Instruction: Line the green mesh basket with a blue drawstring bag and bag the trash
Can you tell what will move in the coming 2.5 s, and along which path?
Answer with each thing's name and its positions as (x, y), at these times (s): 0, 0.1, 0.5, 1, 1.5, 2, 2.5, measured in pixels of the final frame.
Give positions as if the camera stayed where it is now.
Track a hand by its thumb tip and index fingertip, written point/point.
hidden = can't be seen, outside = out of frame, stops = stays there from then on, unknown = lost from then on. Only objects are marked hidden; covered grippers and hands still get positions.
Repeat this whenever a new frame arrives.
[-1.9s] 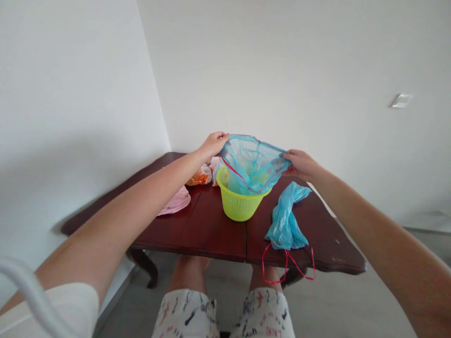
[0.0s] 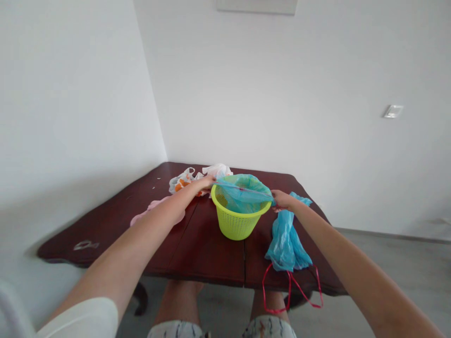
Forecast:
right hand: (262, 197)/(265, 198) (268, 193)/(269, 193) (269, 211)/(268, 204) (268, 215)/(266, 217) (263, 226)/(259, 230) (261, 227)/(256, 231) (266, 214)/(261, 204)

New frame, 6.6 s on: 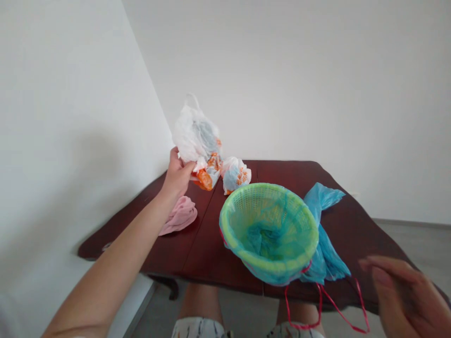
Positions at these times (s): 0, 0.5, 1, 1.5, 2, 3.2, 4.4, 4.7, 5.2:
blue drawstring bag: (268, 235) (268, 235) (268, 235) (268, 235) (264, 229) (262, 226) (264, 211) (263, 209) (266, 218)
white and orange plastic bag: (199, 146) (256, 226) (259, 231) (262, 230) (262, 230) (262, 230) (262, 230) (262, 230) hidden
left hand: (195, 162)/(187, 148) (253, 220)/(259, 217) (271, 252)/(252, 252) (227, 226)/(235, 223) (225, 239)/(229, 243) (224, 229)/(222, 217) (216, 187)/(221, 188) (207, 182)/(216, 183) (194, 181)/(203, 177)
right hand: (371, 271)/(367, 261) (272, 230)/(255, 213) (259, 243)/(259, 230) (350, 222)/(339, 222) (302, 268)/(294, 260) (318, 230)/(327, 240) (305, 192)/(303, 197) (315, 199)/(305, 191) (357, 230)/(357, 230)

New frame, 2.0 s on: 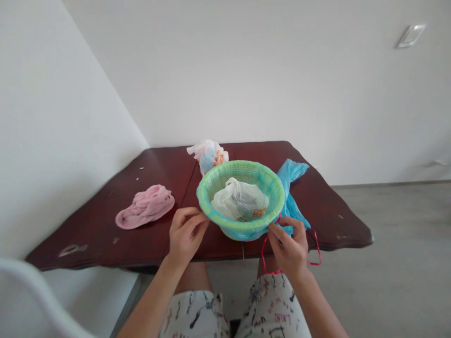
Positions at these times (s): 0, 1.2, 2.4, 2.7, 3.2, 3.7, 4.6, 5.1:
blue drawstring bag: (241, 203) (227, 207) (229, 192) (221, 191) (199, 214) hidden hidden hidden
left hand: (204, 217)/(208, 220) (201, 207)/(198, 197) (189, 168)/(195, 169) (176, 162)/(187, 163) (159, 161)/(170, 157) (151, 139)/(157, 151) (215, 127)/(214, 123) (184, 119)/(194, 141)
right hand: (274, 229)/(267, 223) (286, 195)/(293, 202) (275, 165)/(274, 170) (284, 170)/(275, 163) (313, 187)/(313, 187) (310, 237)/(324, 237) (314, 148)/(313, 145) (360, 104)/(315, 136)

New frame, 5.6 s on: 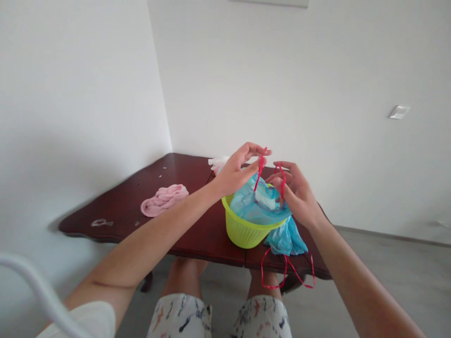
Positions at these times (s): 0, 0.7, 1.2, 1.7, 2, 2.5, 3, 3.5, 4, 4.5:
blue drawstring bag: (256, 206) (253, 205) (253, 206) (256, 206) (257, 207) (261, 209) (261, 214) (260, 220) (264, 225) (261, 212)
left hand: (272, 161)/(265, 156) (262, 147)/(271, 159) (256, 149)/(258, 158) (259, 166)/(259, 174) (252, 157)/(247, 177) (275, 181)/(262, 176) (277, 210)/(289, 199) (272, 202)/(266, 215) (279, 204)/(268, 220) (263, 179)/(279, 197)
right hand: (273, 179)/(274, 167) (259, 181)/(268, 173) (264, 180)/(267, 194) (276, 179)/(266, 186) (280, 183)/(268, 189) (309, 176)/(292, 181) (266, 197)/(255, 184) (269, 210)/(254, 193) (275, 191)/(277, 199) (308, 190)/(305, 198)

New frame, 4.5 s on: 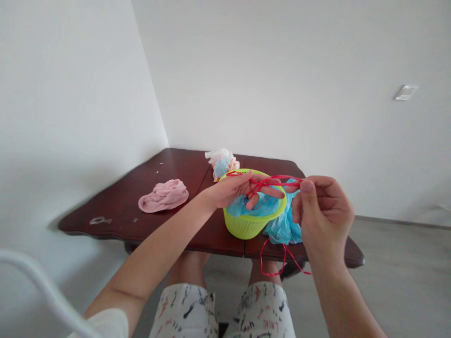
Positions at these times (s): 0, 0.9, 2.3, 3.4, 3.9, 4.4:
blue drawstring bag: (255, 205) (260, 209) (250, 196) (268, 162) (266, 165) (266, 165)
green mesh basket: (249, 208) (249, 208) (247, 207) (247, 198) stops
pink cloth: (164, 195) (164, 195) (164, 195) (164, 195) (167, 194) (179, 220)
left hand: (257, 170)/(274, 189) (269, 191)/(286, 186) (226, 209)/(228, 193) (230, 219)/(224, 195) (173, 201)/(167, 194) (170, 237)/(170, 231)
right hand: (304, 179)/(301, 188) (264, 179)/(257, 193) (253, 182)/(252, 184) (257, 169)/(257, 159) (275, 185)/(272, 185) (240, 302)/(237, 279)

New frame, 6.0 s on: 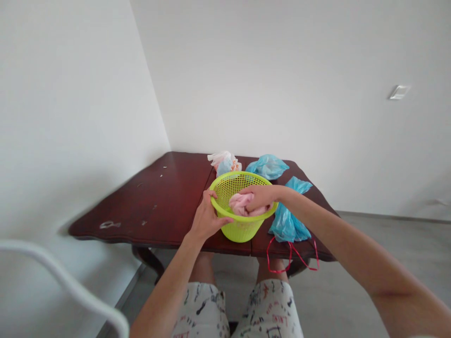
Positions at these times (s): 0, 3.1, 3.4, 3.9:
green mesh basket: (243, 207) (248, 200) stops
pink cloth: (244, 204) (156, 195) (178, 193) (176, 196)
left hand: (234, 218)/(216, 198) (176, 200)/(167, 191) (178, 202)/(172, 192) (168, 199)/(165, 195)
right hand: (248, 211)/(241, 209) (250, 272)/(241, 259) (296, 254)/(291, 245) (295, 236)/(292, 232)

